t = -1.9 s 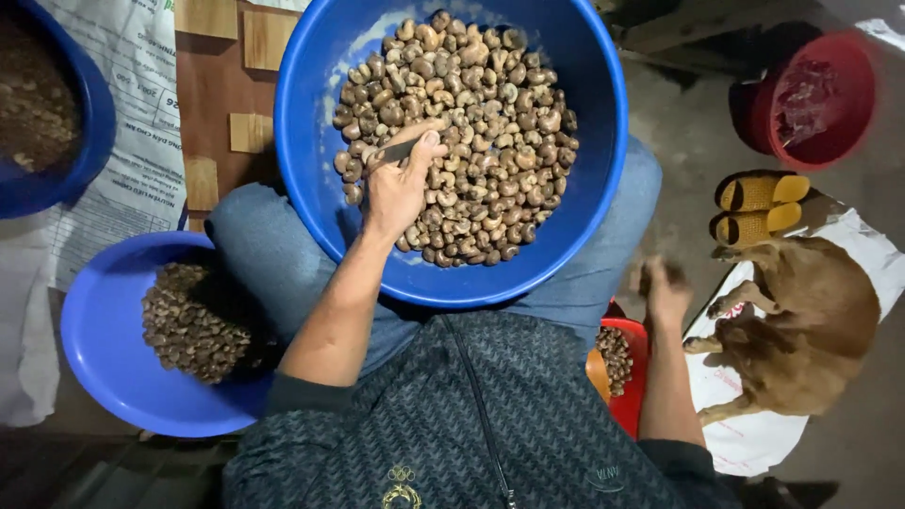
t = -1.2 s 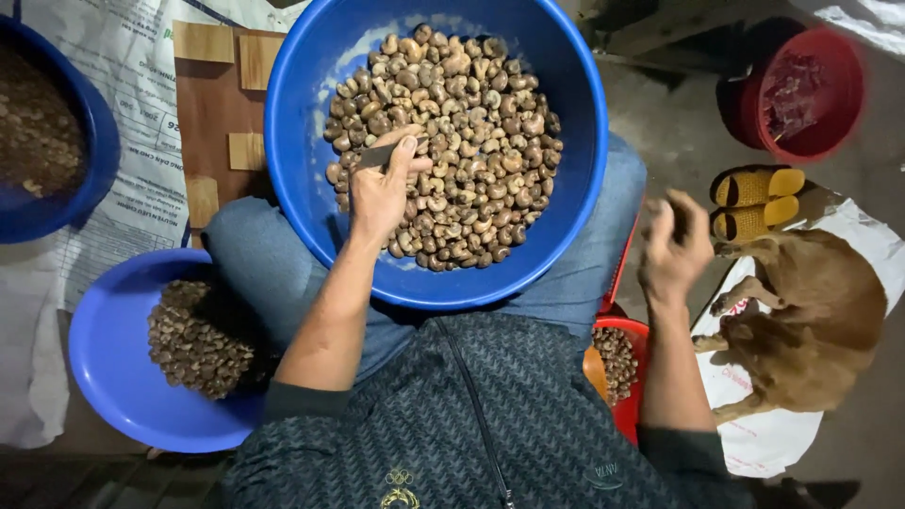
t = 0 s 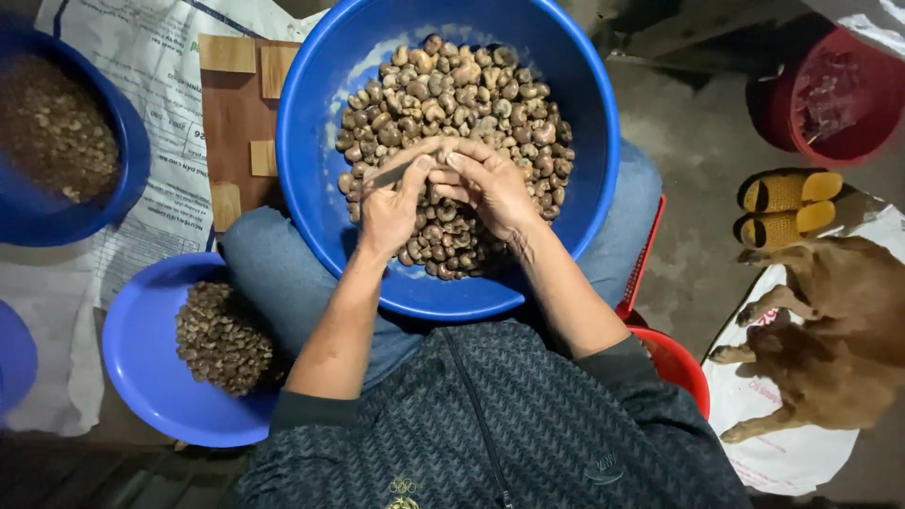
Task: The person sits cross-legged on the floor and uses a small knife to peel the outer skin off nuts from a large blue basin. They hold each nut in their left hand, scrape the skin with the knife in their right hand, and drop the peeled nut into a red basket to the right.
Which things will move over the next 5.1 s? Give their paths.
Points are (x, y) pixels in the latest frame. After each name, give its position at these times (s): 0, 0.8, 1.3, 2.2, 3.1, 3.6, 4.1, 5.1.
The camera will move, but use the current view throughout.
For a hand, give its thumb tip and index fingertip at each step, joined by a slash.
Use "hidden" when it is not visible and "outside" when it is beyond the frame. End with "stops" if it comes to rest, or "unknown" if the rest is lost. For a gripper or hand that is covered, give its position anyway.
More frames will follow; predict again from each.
left hand: (427, 161)/(438, 147) (438, 164)/(444, 155) (435, 161)/(443, 155) (437, 166)/(446, 159) (437, 163)/(445, 155) (428, 161)/(437, 152) (427, 157)/(433, 148) (410, 160)/(419, 154)
right hand: (453, 159)/(446, 143) (445, 173)/(450, 148) (447, 171)/(453, 148) (447, 169)/(453, 148) (448, 171)/(450, 159) (451, 165)/(452, 141) (682, 237)/(680, 237) (488, 156)/(488, 131)

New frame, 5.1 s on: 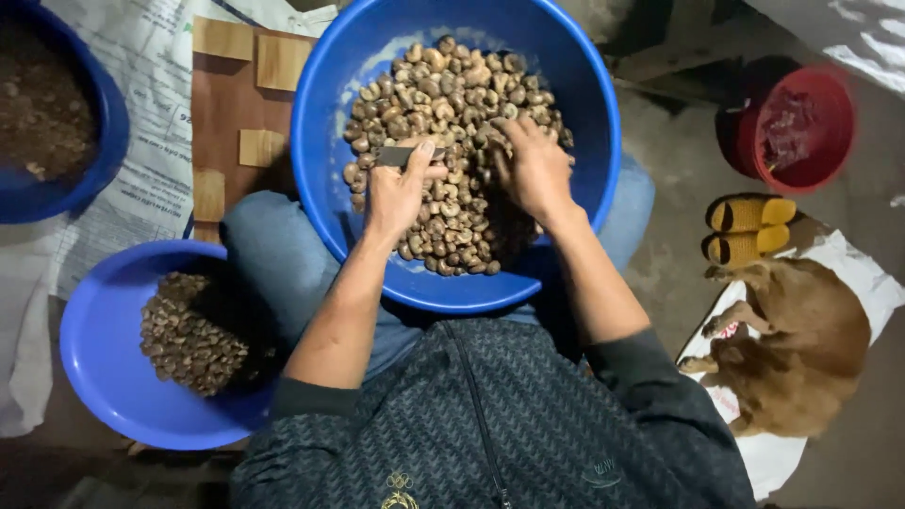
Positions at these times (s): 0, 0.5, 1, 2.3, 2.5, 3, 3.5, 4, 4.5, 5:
left hand: (426, 147)/(433, 144) (436, 142)/(444, 133) (446, 148)/(456, 139) (442, 148)/(453, 139) (448, 149)/(457, 141) (447, 149)/(455, 142) (444, 147)/(455, 142) (444, 148)/(457, 138) (441, 146)/(455, 135) (432, 142)/(443, 133)
right hand: (495, 152)/(497, 128) (467, 147)/(469, 136) (462, 154)/(461, 133) (455, 160)/(472, 144) (456, 164)/(471, 148) (455, 162)/(466, 153) (465, 157)/(463, 147) (471, 151)/(464, 145) (478, 145)/(468, 152) (629, 146)/(631, 141)

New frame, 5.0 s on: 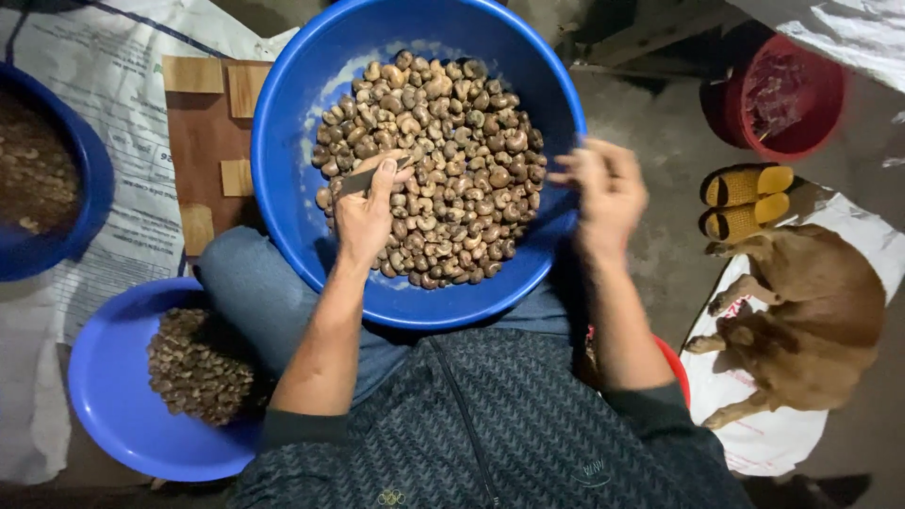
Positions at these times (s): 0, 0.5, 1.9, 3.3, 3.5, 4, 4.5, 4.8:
left hand: (387, 165)/(398, 154) (395, 167)/(403, 159) (400, 171)/(407, 160) (408, 173)/(416, 166) (408, 174)/(416, 165) (394, 167)/(408, 158) (412, 176)/(420, 167) (407, 174)/(419, 163)
right hand: (584, 147)/(586, 141) (634, 346)/(638, 353) (432, 172)/(430, 154) (424, 185)/(425, 161) (421, 186)/(424, 162) (435, 180)/(432, 157) (424, 186)/(426, 165) (435, 173)/(424, 161)

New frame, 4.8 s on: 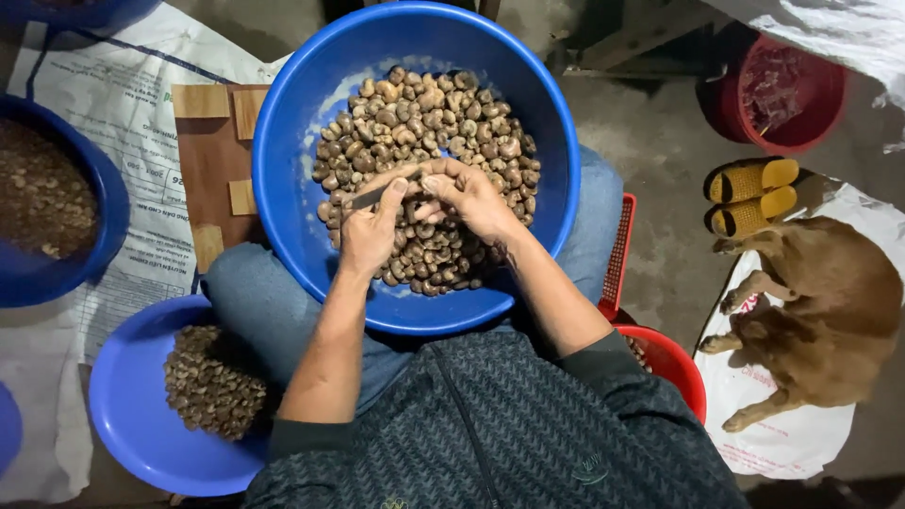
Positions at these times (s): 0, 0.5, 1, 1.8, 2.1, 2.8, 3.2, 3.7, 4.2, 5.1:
left hand: (401, 182)/(413, 171) (404, 183)/(415, 172) (405, 184)/(415, 173) (393, 182)/(404, 173) (386, 177)/(397, 166) (389, 176)/(400, 169) (377, 174)/(385, 165) (385, 176)/(392, 165) (408, 179)/(418, 167) (400, 176)/(408, 167)
right hand: (430, 180)/(420, 170) (428, 184)/(421, 171) (424, 187)/(420, 164) (438, 172)/(441, 155) (631, 189)/(649, 175) (658, 299)/(665, 296) (455, 166)/(447, 147) (419, 184)/(425, 174) (428, 169)/(418, 161) (423, 179)/(416, 158)

